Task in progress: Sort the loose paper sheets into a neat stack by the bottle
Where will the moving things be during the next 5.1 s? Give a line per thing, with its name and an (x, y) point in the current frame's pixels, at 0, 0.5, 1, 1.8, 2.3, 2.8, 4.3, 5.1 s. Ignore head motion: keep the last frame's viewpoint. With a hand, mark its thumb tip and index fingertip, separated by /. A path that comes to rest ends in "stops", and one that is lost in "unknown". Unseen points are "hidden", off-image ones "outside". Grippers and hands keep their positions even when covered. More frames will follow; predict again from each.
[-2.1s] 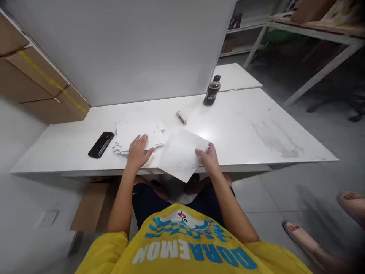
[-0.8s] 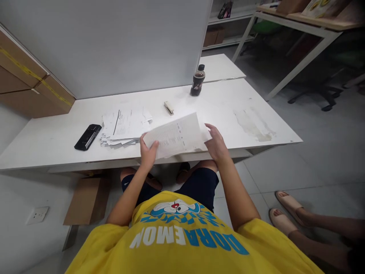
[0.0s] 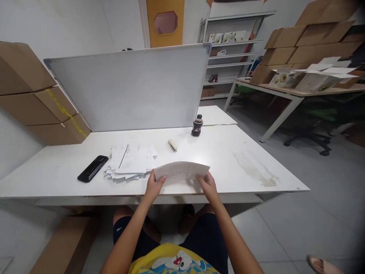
small cream stapler: (173, 145) (173, 145) (175, 148) (167, 150) (162, 162) (165, 158) (169, 167) (166, 168)
messy pile of loose papers: (131, 161) (131, 161) (131, 161) (131, 161) (131, 161) (131, 161) (131, 161) (131, 150)
white sheets with faint print: (181, 174) (182, 174) (195, 172) (192, 178) (188, 176) (190, 176) (215, 145) (218, 146)
white sheets with black header line: (133, 158) (133, 158) (133, 158) (133, 158) (133, 158) (133, 158) (133, 158) (133, 144)
left hand: (166, 177)/(162, 171) (165, 176)/(165, 174) (180, 150)/(176, 141) (167, 145)/(170, 149) (168, 154)/(166, 158) (171, 154)/(168, 159) (174, 169)/(169, 167) (140, 159)/(137, 149)
right hand: (197, 175)/(197, 171) (200, 174)/(199, 171) (212, 174)/(210, 173) (211, 181)/(208, 178) (206, 177)/(204, 175) (208, 175)/(205, 173) (231, 141)/(230, 136) (164, 177)/(164, 164)

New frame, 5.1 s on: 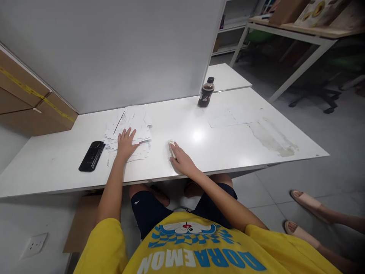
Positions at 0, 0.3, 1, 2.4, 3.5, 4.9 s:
small cream stapler: (172, 148) (162, 151) hidden (163, 150) stops
messy pile of loose papers: (128, 132) (124, 121) stops
white sheets with faint print: (227, 116) (227, 116) (227, 116) (227, 116) (205, 124) (197, 118)
white sheets with black header line: (129, 125) (125, 113) (167, 148) (207, 148) (204, 168) (206, 145)
left hand: (140, 141)/(135, 130) (136, 131)/(131, 121) (156, 163)/(164, 160) (186, 156)/(183, 149) (178, 159)/(177, 159) (187, 153)/(183, 147)
right hand: (171, 158)/(168, 144) (162, 159)/(159, 147) (190, 134)/(176, 138) (224, 147)/(223, 142) (197, 131)/(200, 123) (224, 146)/(223, 143)

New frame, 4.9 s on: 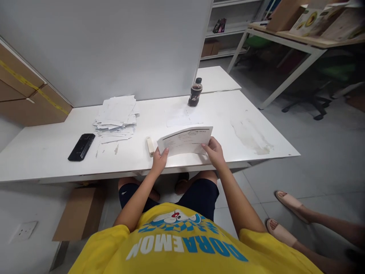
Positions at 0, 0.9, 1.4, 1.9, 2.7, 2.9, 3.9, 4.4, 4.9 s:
white sheets with black header line: (185, 141) (177, 166) (174, 166) (173, 165) (173, 164) (173, 162) (182, 115) stops
white sheets with oval stamp: hidden hidden hidden hidden hidden hidden (115, 111) (113, 116) (112, 121)
left hand: (168, 148)/(167, 143) (155, 143)/(154, 134) (153, 145)/(153, 134) (153, 147)/(155, 137) (153, 149)/(154, 139) (152, 150)/(154, 140) (149, 149)/(147, 137) (151, 153)/(150, 141) (140, 147)/(142, 139)
right hand: (202, 143)/(203, 140) (196, 164)/(194, 162) (195, 163)/(192, 161) (194, 163)/(192, 160) (194, 162)/(192, 161) (193, 161)/(191, 160) (198, 118)/(201, 113) (118, 129)/(119, 120) (134, 120)/(133, 124)

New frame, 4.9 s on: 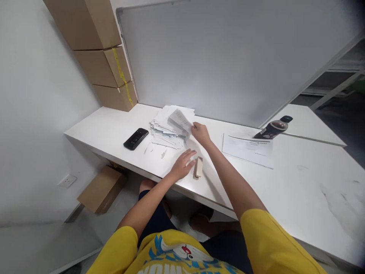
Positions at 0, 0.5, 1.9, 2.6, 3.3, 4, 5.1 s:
white sheets with oval stamp: (181, 123) (231, 133) (256, 190) (245, 199) (223, 201) (227, 199) (229, 198)
right hand: (195, 129)/(194, 132) (244, 150)/(243, 151) (274, 203)/(280, 200) (266, 211)/(263, 208) (246, 211)/(243, 199) (253, 212)/(252, 201) (256, 214)/(252, 202)

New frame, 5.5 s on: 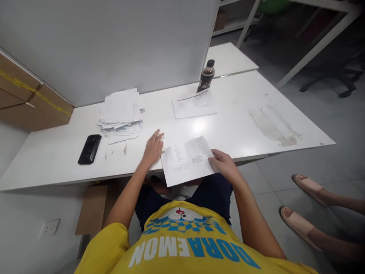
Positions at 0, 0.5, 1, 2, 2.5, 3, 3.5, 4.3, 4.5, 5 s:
small cream stapler: (160, 145) (158, 144) (157, 147) (155, 150) stops
white sheets with oval stamp: (188, 161) (193, 105) (190, 107) (191, 113) stops
white sheets with titled text: hidden hidden hidden (124, 116) (125, 121) (107, 115) (133, 170) (163, 153) (177, 152) (177, 154)
left hand: (162, 141)/(164, 134) (160, 141)/(163, 135) (160, 142)/(163, 136) (139, 123)/(134, 117) (135, 132)/(135, 134) (92, 128)/(102, 127) (109, 174)/(114, 173) (126, 162)/(134, 160) (150, 161)/(149, 154) (153, 163)/(152, 161)
right hand: (209, 159)/(204, 153) (213, 106)/(210, 100) (209, 109)/(210, 104) (203, 129)/(209, 121) (205, 132)/(205, 126) (206, 131)/(204, 126) (173, 179)/(171, 181) (190, 160)/(191, 162) (197, 155)/(197, 153) (200, 157)/(197, 155)

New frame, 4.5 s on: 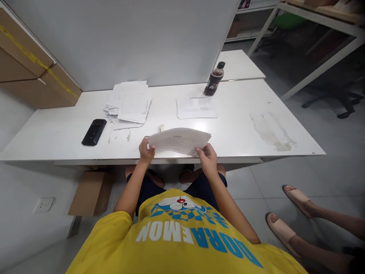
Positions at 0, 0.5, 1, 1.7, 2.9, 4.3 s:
white sheets with titled text: (179, 142) (179, 143) (180, 158) (187, 150) (192, 108) (196, 106)
white sheets with printed box: (134, 107) (134, 107) (134, 107) (134, 107) (134, 107) (180, 148)
left hand: (153, 146)/(152, 142) (155, 149)/(154, 149) (153, 132)/(157, 133) (168, 131)/(170, 124) (165, 131)/(168, 128) (162, 147)/(165, 148)
right hand: (197, 147)/(197, 146) (200, 149)/(197, 148) (199, 158)/(196, 155) (206, 154)/(204, 151) (208, 109)/(212, 102) (198, 141)/(205, 124)

